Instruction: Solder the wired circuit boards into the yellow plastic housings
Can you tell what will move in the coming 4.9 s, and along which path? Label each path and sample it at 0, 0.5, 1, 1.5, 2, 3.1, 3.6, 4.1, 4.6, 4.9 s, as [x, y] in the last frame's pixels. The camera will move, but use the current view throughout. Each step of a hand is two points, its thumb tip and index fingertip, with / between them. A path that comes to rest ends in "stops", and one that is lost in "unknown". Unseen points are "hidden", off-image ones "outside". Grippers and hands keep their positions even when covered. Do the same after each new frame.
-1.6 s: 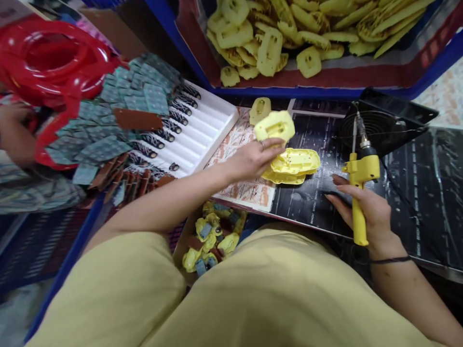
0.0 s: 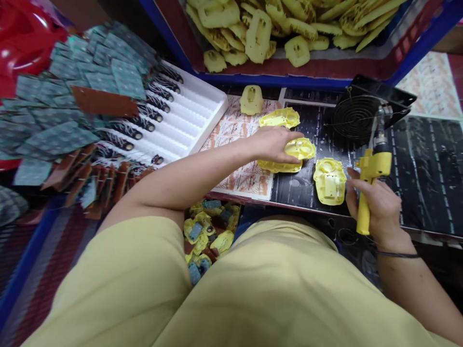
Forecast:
yellow soldering gun: [369, 175] [364, 181] [362, 189] [357, 178] [330, 183] [335, 185] [339, 181] [340, 183] [331, 177] [312, 159]
yellow plastic housing: [329, 181] [329, 188] [329, 186] [327, 192] [299, 190] [300, 189] [289, 189] stops
yellow plastic housing: [279, 166] [281, 161] [284, 176] [291, 162] [293, 157] stops
yellow plastic housing: [298, 148] [284, 135] stops
yellow plastic housing: [251, 99] [251, 99] [251, 99] [251, 99] hidden [281, 74] [278, 84] stops
green wired circuit board: hidden hidden hidden hidden hidden hidden hidden hidden [154, 130] [275, 167]
left hand: [296, 162]/[301, 134] [272, 171]/[274, 164] [275, 161]/[278, 168] [284, 159]/[290, 141] [257, 114]/[268, 95] [257, 92]/[266, 85] [126, 141]/[140, 139] [155, 152]/[145, 151] [75, 78]/[121, 78] [250, 132]/[260, 135]
right hand: [348, 188]/[342, 180] [347, 191]/[337, 187] [344, 198]/[336, 193] [338, 195]/[336, 188] [307, 196]/[308, 186] [315, 201]/[314, 190] [314, 195]/[316, 175] [321, 192]/[323, 177] [309, 191]/[310, 180] [283, 186]/[294, 169]

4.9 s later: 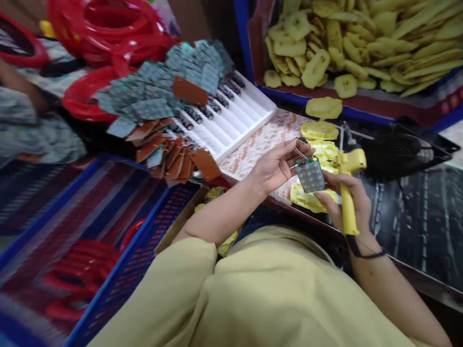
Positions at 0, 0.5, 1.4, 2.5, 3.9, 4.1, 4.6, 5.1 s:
yellow soldering gun: [348, 176] [359, 189] [349, 189] [377, 251] [381, 248] [382, 245] [381, 237] [375, 238]
green wired circuit board: [310, 175] [325, 193] [268, 177] [271, 181] stops
left hand: [297, 140]/[305, 145] [302, 187]/[323, 185] [316, 176]/[310, 174] [308, 191]/[307, 195] [307, 191]/[306, 196] [307, 191]/[307, 196] [308, 192]/[311, 193] [310, 191]/[306, 196]
right hand: [315, 193]/[326, 182] [331, 190]/[339, 189] [320, 214]/[327, 194] [361, 250]/[374, 243] [348, 252]/[360, 242] [356, 249]/[368, 241] [366, 239]/[391, 225] [359, 241]/[374, 250]

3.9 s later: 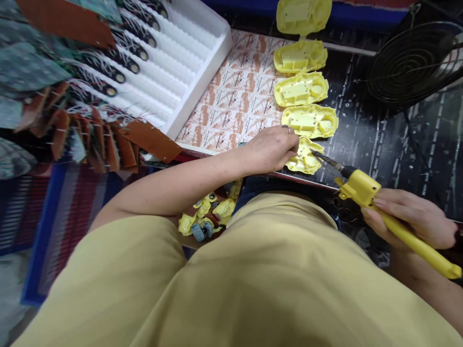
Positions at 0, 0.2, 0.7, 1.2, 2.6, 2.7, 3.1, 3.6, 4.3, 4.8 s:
yellow soldering gun: [374, 200] [376, 195] [375, 188] [368, 190] hidden hidden hidden [352, 131] [396, 140] [387, 173]
yellow plastic housing: [310, 121] [310, 121] [310, 121] [310, 121] [310, 121] [310, 121] [309, 124] [308, 127] [319, 132] [319, 132]
green wired circuit board: [242, 146] [243, 146] [243, 146] [244, 146] [258, 146] stops
green wired circuit board: hidden hidden hidden hidden hidden hidden hidden [5, 79] [272, 125] hidden
left hand: [290, 150]/[290, 155] [290, 150]/[291, 155] [291, 150]/[295, 151] [293, 148]/[290, 156] [297, 144]/[302, 150] [298, 141]/[300, 145] [109, 88]/[119, 90] outside/[38, 21] [307, 123]/[311, 124] [303, 128]/[304, 132]
right hand: [338, 209]/[351, 196] [347, 203]/[360, 193] [358, 192]/[389, 173] [350, 196]/[366, 203] unknown

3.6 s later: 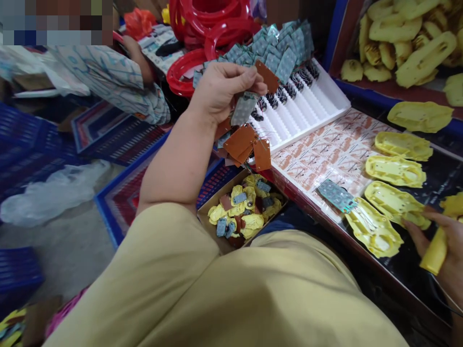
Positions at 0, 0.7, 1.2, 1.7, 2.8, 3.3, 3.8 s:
yellow soldering gun: [445, 231] outside outside outside outside outside [460, 300]
yellow plastic housing: [396, 204] [409, 215] stops
green wired circuit board: [245, 108] [352, 182] hidden hidden [368, 186] [355, 171] [353, 173]
left hand: [270, 69]/[270, 88] [391, 198]/[392, 200] [383, 200]/[380, 203] [381, 199]/[380, 202] [371, 185]/[375, 189] [383, 203]/[381, 210] [383, 204]/[382, 210]
right hand: [403, 222]/[415, 213] [450, 260]/[462, 254] [454, 294]/outside [456, 288]/outside [461, 296]/outside [451, 298]/outside [429, 289]/[454, 308]

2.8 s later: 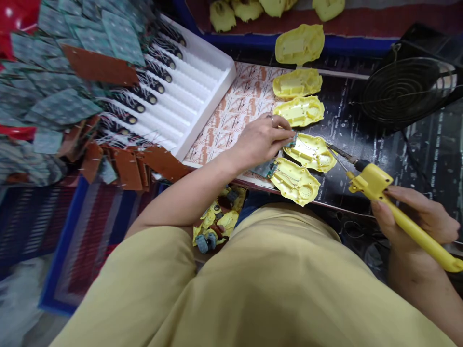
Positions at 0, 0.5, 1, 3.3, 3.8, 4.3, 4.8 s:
yellow soldering gun: [383, 195] [379, 201] [368, 201] hidden hidden [394, 182] [396, 175]
yellow plastic housing: [295, 181] [295, 181] [295, 181] [209, 228] hidden hidden hidden
yellow plastic housing: [310, 152] [310, 152] [310, 152] [217, 194] hidden hidden hidden
green wired circuit board: [263, 170] [263, 170] hidden [197, 216] hidden hidden hidden
green wired circuit board: [287, 141] [269, 132] [270, 134] hidden hidden hidden hidden
left hand: [287, 139]/[294, 140] [303, 150]/[306, 156] [305, 151]/[309, 156] [207, 227]/[209, 206] unknown
right hand: [370, 196]/[384, 189] [364, 202]/[381, 194] [351, 203]/[365, 210] unknown

